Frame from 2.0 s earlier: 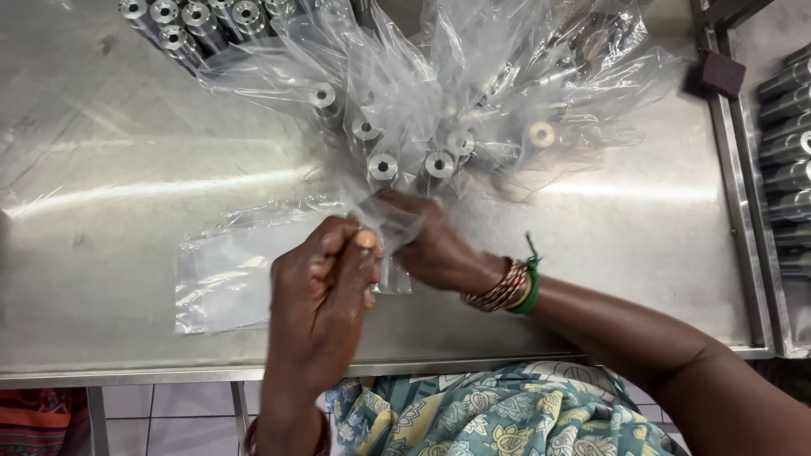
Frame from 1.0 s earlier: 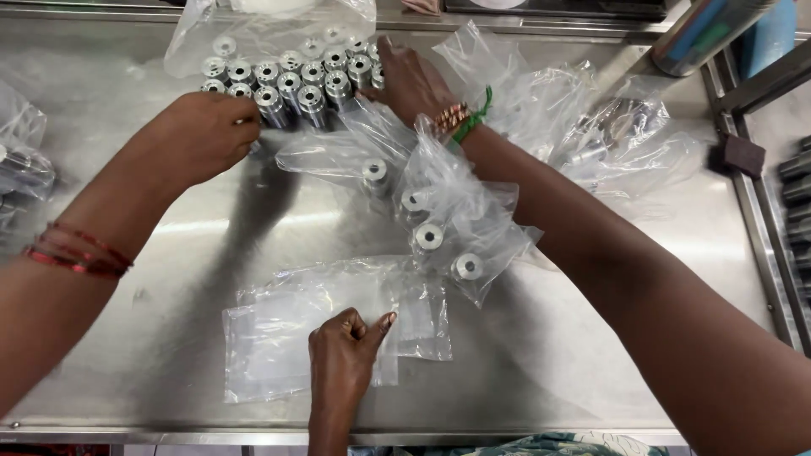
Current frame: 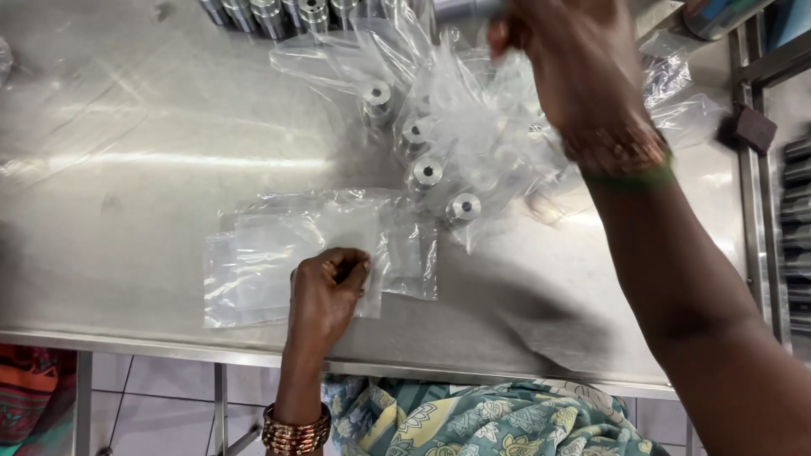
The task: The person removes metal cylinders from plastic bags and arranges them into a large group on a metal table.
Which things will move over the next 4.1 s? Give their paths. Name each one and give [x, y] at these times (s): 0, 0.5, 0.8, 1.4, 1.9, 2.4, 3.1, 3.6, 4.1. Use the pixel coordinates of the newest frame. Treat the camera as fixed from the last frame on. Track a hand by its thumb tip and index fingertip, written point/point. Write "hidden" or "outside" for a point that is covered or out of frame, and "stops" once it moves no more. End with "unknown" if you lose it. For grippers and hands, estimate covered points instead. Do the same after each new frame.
metal cylinder: [463, 8] [415, 251] [425, 245] [423, 243] [393, 239] [388, 242] [392, 237] [376, 257] [350, 243]
clear plastic bag: [291, 270] [290, 273] [284, 276] [279, 282] [284, 285] [290, 288] [289, 294] [297, 294] [330, 247]
left hand: [367, 263]/[369, 259] [382, 265]/[375, 263] [380, 265]/[376, 265] [384, 253]/[377, 265] [368, 244]/[375, 251] [362, 228]/[362, 261] [363, 248]/[371, 256] [362, 259]/[359, 266] [289, 262]/[304, 272]
right hand: outside [443, 238]/[430, 240] [453, 234]/[440, 236] [452, 233]/[438, 235] [413, 227]/[403, 241] [391, 239]/[407, 229] [410, 225]/[405, 237] [384, 255]/[371, 247] [383, 310]/[368, 182]

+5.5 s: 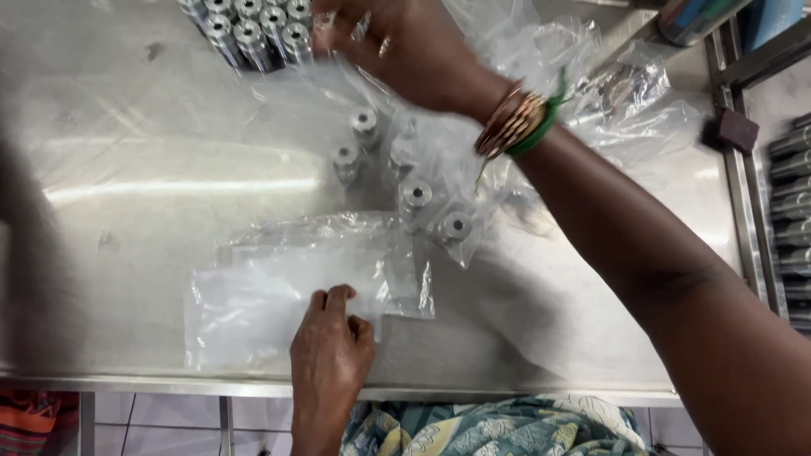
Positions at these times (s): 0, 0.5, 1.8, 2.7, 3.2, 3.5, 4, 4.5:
metal cylinder: hidden outside [510, 88] [519, 279] [503, 282] [491, 285] stops
stack of clear plastic bags: [304, 285] [304, 285] [304, 285] [334, 266] [319, 254] [319, 262] [321, 255] [322, 255]
left hand: [360, 319]/[347, 290] [362, 313]/[342, 281] [355, 294]/[344, 308] [378, 297]/[365, 273] [308, 303]/[269, 283] [302, 278]/[201, 265] [310, 296]/[227, 258] [303, 291]/[225, 252]
right hand: [341, 31]/[340, 30] [397, 20]/outside [558, 69]/[540, 71] [517, 293]/[519, 273] [459, 286]/[453, 234] [301, 230]/[316, 187] [319, 239]/[331, 186] [324, 235]/[328, 199]

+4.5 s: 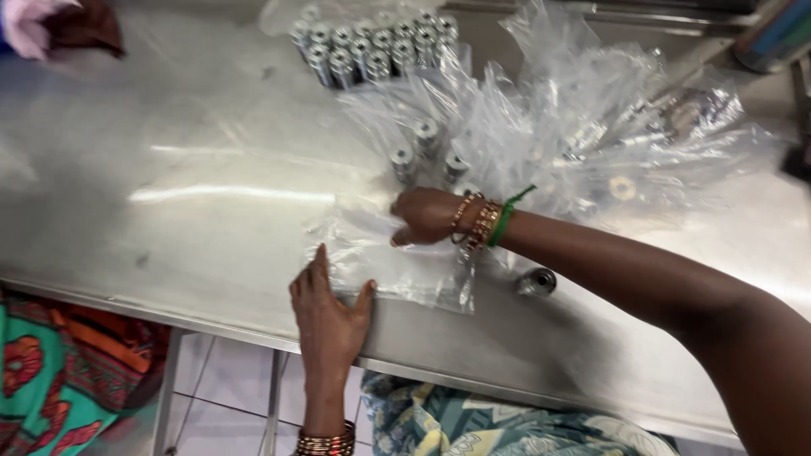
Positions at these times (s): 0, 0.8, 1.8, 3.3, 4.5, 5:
stack of clear plastic bags: [390, 260] [362, 172] [423, 189] [343, 257] [355, 288] [355, 288]
left hand: [372, 285]/[318, 246] [357, 231]/[354, 245] [361, 247]/[385, 226] [289, 324]/[262, 345] [403, 315]/[400, 318] [406, 305]/[407, 302]
right hand: [394, 244]/[399, 215] [413, 203]/[418, 203] [431, 237]/[419, 218] [335, 245]/[374, 250] [445, 69]/[450, 64] [476, 93]/[471, 89]

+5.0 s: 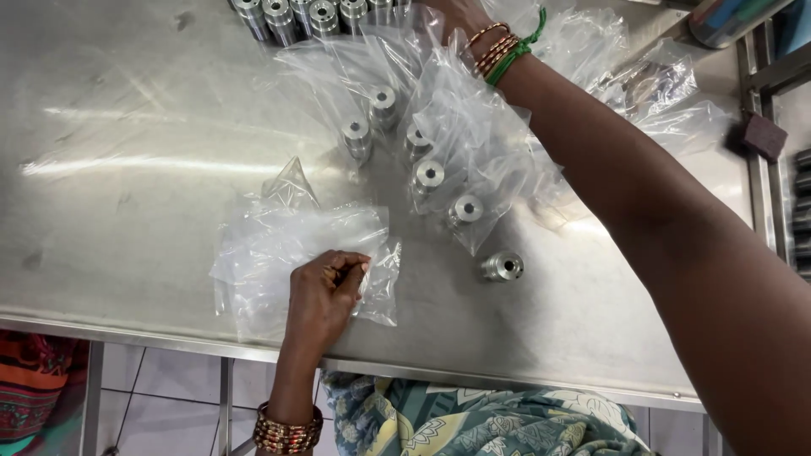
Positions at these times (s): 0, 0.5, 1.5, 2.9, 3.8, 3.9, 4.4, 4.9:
metal cylinder: [502, 267] [502, 267] [502, 267] [532, 243] [451, 247] [441, 243] [409, 227] [371, 207]
metal cylinder: hidden [483, 37] hidden [405, 153] stops
clear plastic bag: [298, 270] [297, 264] [304, 289] [405, 128] stops
clear plastic bag: hidden hidden hidden [335, 249] [322, 265] [322, 268] [343, 272] [354, 197]
left hand: [365, 266]/[366, 263] [373, 253]/[355, 276] [377, 252]/[373, 259] [411, 252]/[408, 253] [396, 244]/[401, 246] [397, 245]/[403, 249] [385, 259]/[387, 275] [322, 195]/[333, 198]
right hand: [437, 28]/[430, 23] [535, 40]/[522, 47] [380, 231]/[369, 243] [511, 255]/[506, 221] [472, 235]/[454, 243] [458, 232]/[440, 244] [417, 241]/[405, 252] [371, 199]/[361, 192]

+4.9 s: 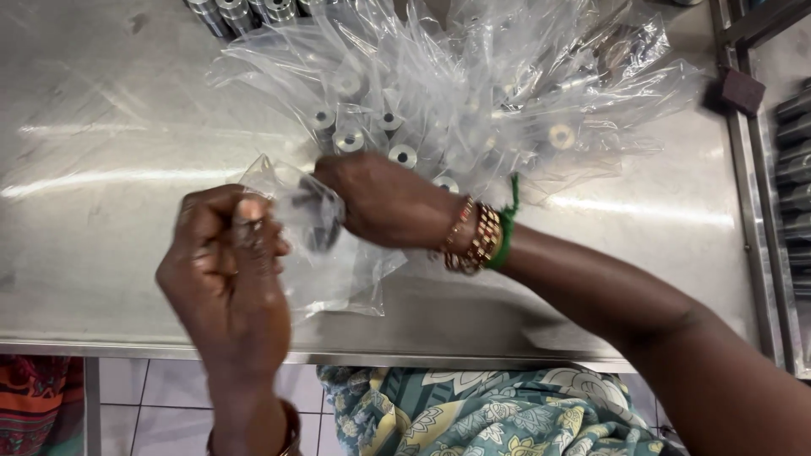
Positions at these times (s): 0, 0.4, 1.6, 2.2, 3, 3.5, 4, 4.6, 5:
metal cylinder: [317, 215] hidden [300, 177] stops
metal cylinder: hidden hidden hidden [395, 263] [378, 237] [367, 220] [352, 201] stops
clear plastic bag: [298, 206] [247, 178] [249, 163] stops
clear plastic bag: hidden hidden [278, 286] [284, 296] [416, 257] [395, 226] [369, 209] stops
left hand: [251, 212]/[267, 213] [401, 275]/[371, 238] [369, 249]/[372, 255] [365, 250]/[373, 266] [391, 225]/[384, 267] [393, 339]/[370, 287] [375, 311]/[375, 295] [390, 298]/[381, 293] [365, 290]/[365, 295]
right hand: [324, 205]/[314, 198] [276, 184]/[268, 157] [367, 13]/[371, 13] [419, 262]/[407, 264] [368, 299]/[360, 228] [384, 230]/[378, 194] outside [359, 2]/outside outside

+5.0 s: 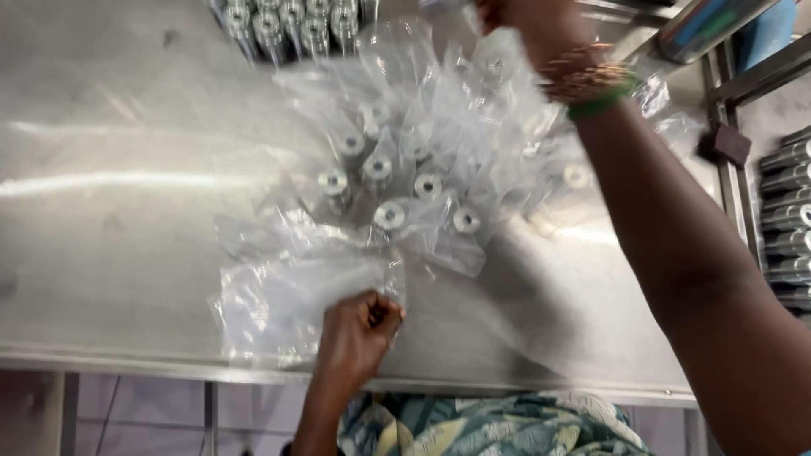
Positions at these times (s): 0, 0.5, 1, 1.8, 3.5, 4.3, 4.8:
metal cylinder: [446, 5] [436, 316] [409, 292] [453, 268] [459, 249] stops
metal cylinder: hidden hidden hidden hidden hidden [368, 278] [417, 279]
clear plastic bag: [310, 308] [305, 312] [303, 313] [481, 270] [473, 236] stops
clear plastic bag: hidden hidden hidden hidden [297, 300] [276, 320] [418, 257]
left hand: [400, 310]/[398, 314] [403, 303]/[402, 312] [388, 295]/[388, 305] [479, 327]/[478, 314] [366, 292]/[349, 320] [353, 282]/[348, 297] [404, 261]/[415, 283]
right hand: outside/[478, 3] [471, 307]/[452, 311] [423, 291]/[429, 301] [456, 290]/[449, 251] unknown

